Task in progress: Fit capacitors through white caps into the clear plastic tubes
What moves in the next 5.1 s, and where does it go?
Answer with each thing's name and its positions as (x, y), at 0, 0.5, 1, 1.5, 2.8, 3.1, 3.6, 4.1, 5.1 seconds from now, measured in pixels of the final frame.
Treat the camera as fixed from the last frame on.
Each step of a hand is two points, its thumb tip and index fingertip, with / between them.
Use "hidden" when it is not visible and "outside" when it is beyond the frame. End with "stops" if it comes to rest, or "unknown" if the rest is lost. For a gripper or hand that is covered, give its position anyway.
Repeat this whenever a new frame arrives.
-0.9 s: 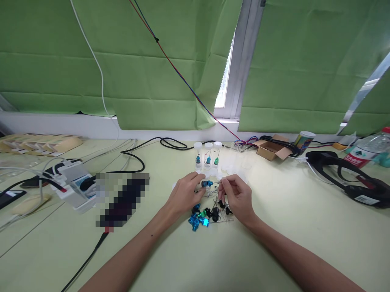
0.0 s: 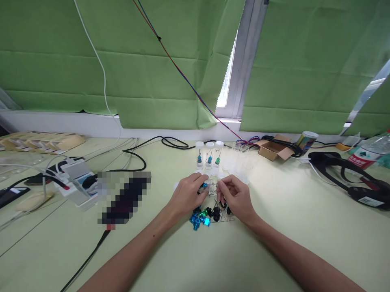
left hand: (205, 187)/(209, 181) (206, 188)/(210, 184) (205, 186)/(209, 181) (205, 186)/(208, 182) (207, 186)/(209, 182) (208, 187)/(209, 185) (207, 188)/(210, 188) (209, 189)/(211, 187) (206, 189)/(208, 193)
right hand: (219, 183)/(220, 189) (216, 185)/(218, 192) (222, 181)/(222, 186) (222, 180)/(223, 189) (217, 184)/(217, 194) (215, 186)/(215, 195) (213, 188)/(216, 195) (214, 188)/(216, 196) (211, 190)/(218, 199)

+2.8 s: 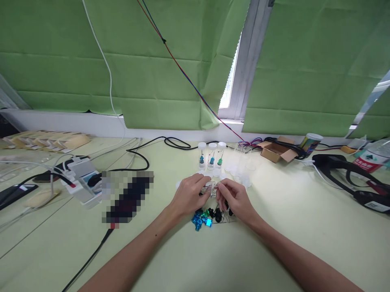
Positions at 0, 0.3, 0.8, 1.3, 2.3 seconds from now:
left hand: (209, 186)/(211, 183) (210, 187)/(211, 185) (209, 189)/(212, 188) (211, 189)/(213, 187) (208, 189)/(211, 193)

